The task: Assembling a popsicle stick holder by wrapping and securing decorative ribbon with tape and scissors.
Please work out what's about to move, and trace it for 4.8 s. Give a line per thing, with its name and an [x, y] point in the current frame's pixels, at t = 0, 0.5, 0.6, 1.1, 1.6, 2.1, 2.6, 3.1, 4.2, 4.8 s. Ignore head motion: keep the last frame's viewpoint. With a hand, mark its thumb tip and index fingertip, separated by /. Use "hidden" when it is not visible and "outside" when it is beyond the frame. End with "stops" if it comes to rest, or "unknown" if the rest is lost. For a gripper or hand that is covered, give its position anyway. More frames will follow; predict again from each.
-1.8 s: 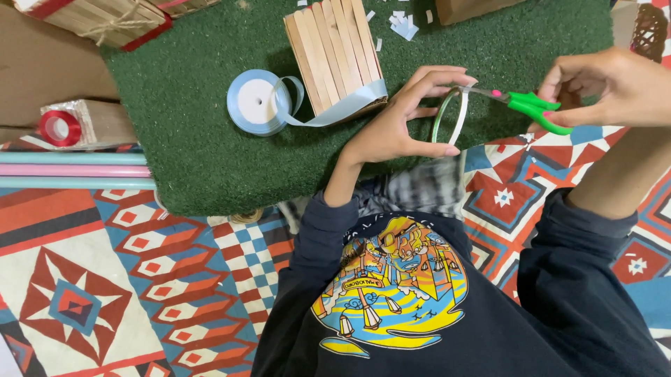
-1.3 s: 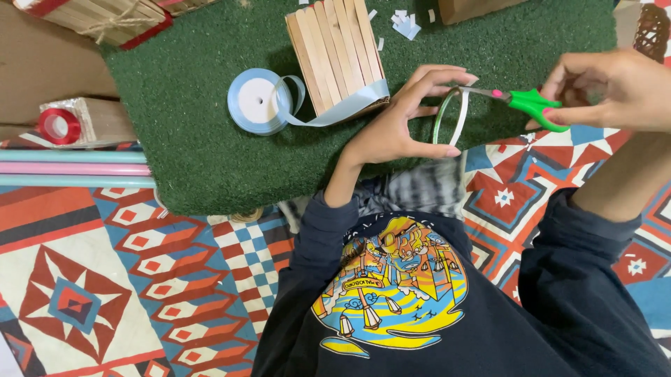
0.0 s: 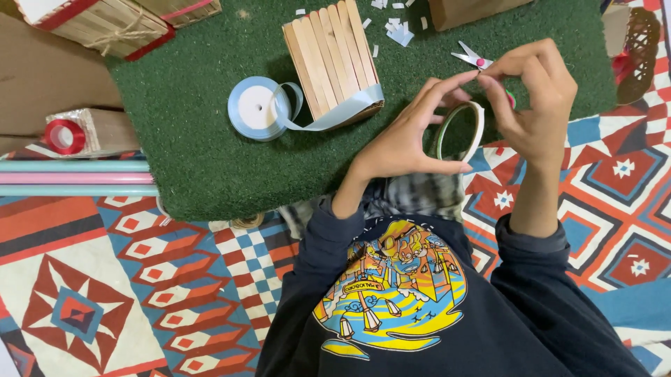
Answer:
thin white tape roll: [460, 134] [474, 78] [474, 77] [464, 81] [442, 97] stops
light blue ribbon on spool: [321, 123] [321, 123] [321, 123] [321, 123] [321, 123] [309, 123] [300, 129] [302, 130] [285, 118] [284, 121]
small piece of tape: [480, 71] [527, 48] [528, 44] [515, 38] [410, 65] [376, 85] [341, 105] [332, 113] [321, 119] [319, 120]
left hand: [466, 170]/[471, 76] [480, 105]/[459, 15] [481, 100]/[462, 18] [482, 128]/[478, 62] [358, 122]/[316, 102] [317, 118]/[311, 117] [317, 128]/[303, 119] [307, 130]/[304, 130] [308, 128]/[315, 125] [306, 127]/[315, 124]
right hand: [482, 76]/[490, 73] [492, 79]/[540, 51] [493, 73]/[540, 47] [496, 63]/[522, 39] [405, 89]/[422, 65] [379, 96]/[380, 81] [349, 107]/[337, 76] [343, 108]/[326, 89] [329, 114]/[334, 112] [327, 114]/[331, 113]

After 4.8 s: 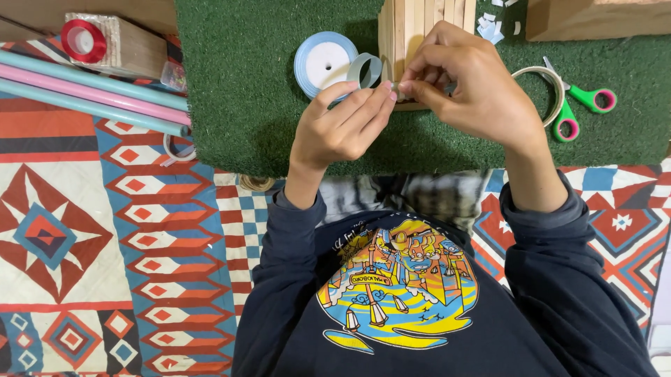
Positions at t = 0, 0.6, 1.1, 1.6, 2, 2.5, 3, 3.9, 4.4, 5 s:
light blue ribbon on spool: [373, 76] [374, 75] [374, 74] [385, 88] [386, 78] [382, 69] [383, 74] [381, 87] [381, 90] [377, 92]
left hand: [381, 92]/[392, 91] [381, 92]/[390, 93] [385, 90]/[396, 91] [387, 96]/[398, 98] [366, 81]/[341, 98] [392, 80]/[386, 80] [399, 90]/[394, 79] [398, 91]/[391, 81] [393, 90]/[386, 86] [399, 91]/[389, 86]
right hand: [406, 85]/[413, 85] [413, 89]/[410, 85] [411, 81]/[411, 62] [412, 99]/[411, 86] [412, 91]/[417, 82] [406, 91]/[413, 84] [412, 86]/[420, 87] [421, 87]/[437, 69] [419, 86]/[427, 74] [416, 90]/[420, 85]

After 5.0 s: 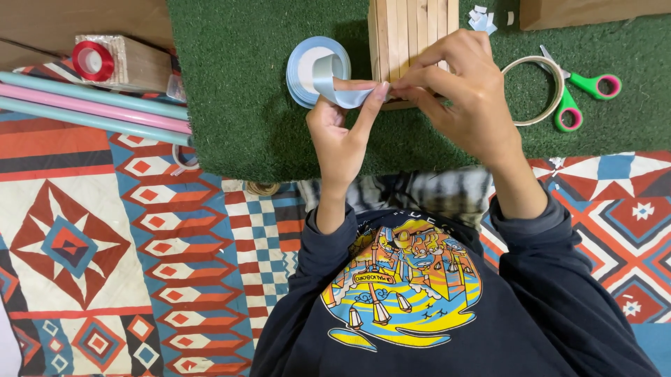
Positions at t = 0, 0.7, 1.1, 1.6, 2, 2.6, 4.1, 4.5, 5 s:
light blue ribbon on spool: [362, 96] [363, 94] [363, 95] [364, 93] [367, 96] [371, 100] stops
left hand: [384, 94]/[374, 90] [385, 92]/[375, 88] [386, 94]/[377, 87] [384, 91]/[374, 87] [386, 102]/[364, 82] [392, 105]/[363, 76] [392, 107]/[370, 92] [395, 110]/[362, 87] [392, 111]/[358, 88]
right hand: [403, 91]/[405, 86] [400, 88]/[408, 80] [405, 82]/[409, 80] [397, 86]/[407, 88] [399, 94]/[400, 96] [403, 102]/[403, 98] [403, 105]/[408, 100] [400, 103]/[405, 98] [401, 105]/[404, 95]

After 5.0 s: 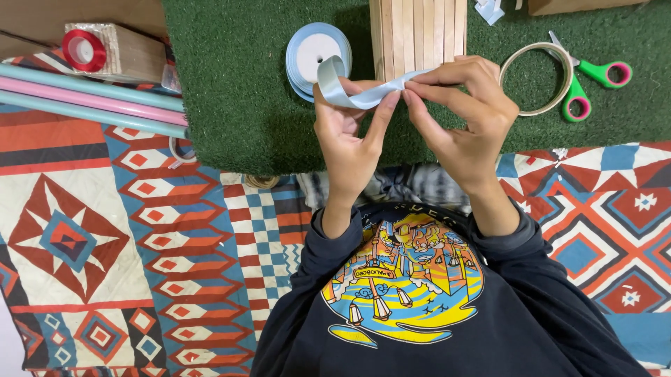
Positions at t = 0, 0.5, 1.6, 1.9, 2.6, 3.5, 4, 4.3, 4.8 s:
light blue ribbon on spool: [375, 95] [375, 92] [380, 98] [381, 100] [379, 97] [378, 90] [378, 92] [382, 91] [380, 80]
left hand: [394, 103]/[359, 79] [395, 101]/[350, 75] [406, 101]/[359, 75] [407, 101]/[365, 83] [402, 101]/[360, 75] [397, 100]/[344, 60] [398, 98]/[392, 83] [403, 102]/[391, 81] [393, 85]/[386, 73]
right hand: [404, 96]/[408, 86] [401, 93]/[405, 84] [413, 95]/[418, 82] [414, 95]/[418, 85] [416, 90]/[417, 82] [430, 78]/[434, 75] [521, 7]/[518, 5] [495, 10]/outside [447, 64]/[450, 54]

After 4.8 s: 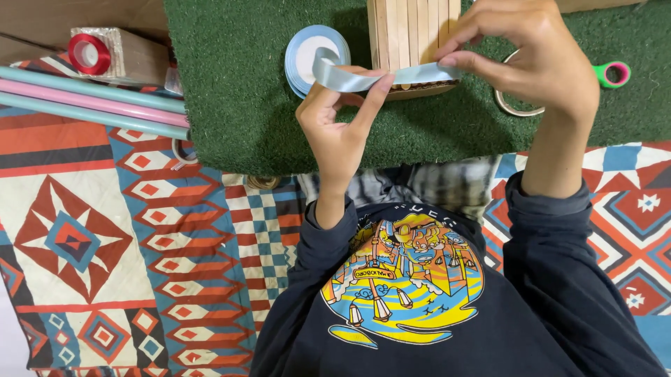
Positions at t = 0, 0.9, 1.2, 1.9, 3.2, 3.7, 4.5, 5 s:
light blue ribbon on spool: [375, 80] [381, 81] [380, 83] [378, 84] [373, 82] [367, 75] [375, 48] [383, 51]
left hand: [388, 84]/[381, 73] [370, 85]/[364, 78] [368, 86]/[361, 79] [367, 88]/[362, 81] [354, 82]/[360, 72] [378, 98]/[366, 51] [400, 96]/[384, 67] [404, 97]/[396, 71]
right hand: [442, 64]/[445, 54] [442, 72]/[434, 49] [435, 81]/[427, 65] [438, 79]/[406, 66] [392, 110]/[401, 66] [417, 96]/[443, 47] [407, 101]/[454, 55] [413, 102]/[449, 59]

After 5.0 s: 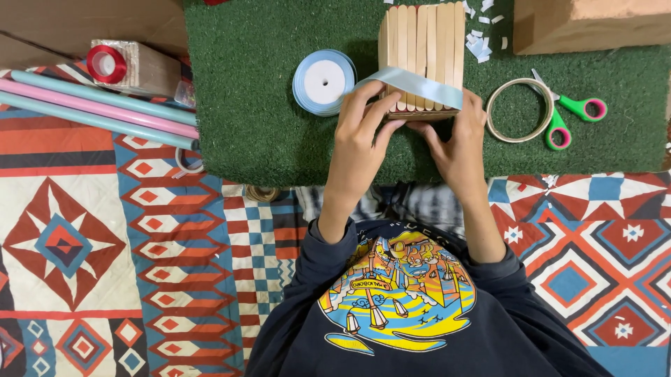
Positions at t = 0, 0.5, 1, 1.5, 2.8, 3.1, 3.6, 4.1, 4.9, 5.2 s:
thin white tape roll: [520, 110] [520, 110] [520, 110] [520, 110] [520, 110] [520, 110] [525, 111] [518, 138] [465, 175] [463, 173]
left hand: [406, 116]/[400, 93] [407, 114]/[400, 93] [405, 117]/[399, 91] [404, 127]/[373, 77] [448, 175]/[435, 167] [519, 174]/[534, 127] [522, 145]/[538, 70] [512, 177]/[537, 97] [462, 215]/[478, 136] [470, 215]/[479, 126]
right hand: [413, 123]/[446, 87] [414, 122]/[443, 91] [416, 121]/[446, 88] [420, 123]/[447, 85] [453, 132]/[466, 109] [541, 113]/[555, 102] [547, 105]/[559, 97] [530, 143]/[553, 112] [484, 148]/[485, 138] [481, 132]/[483, 127]

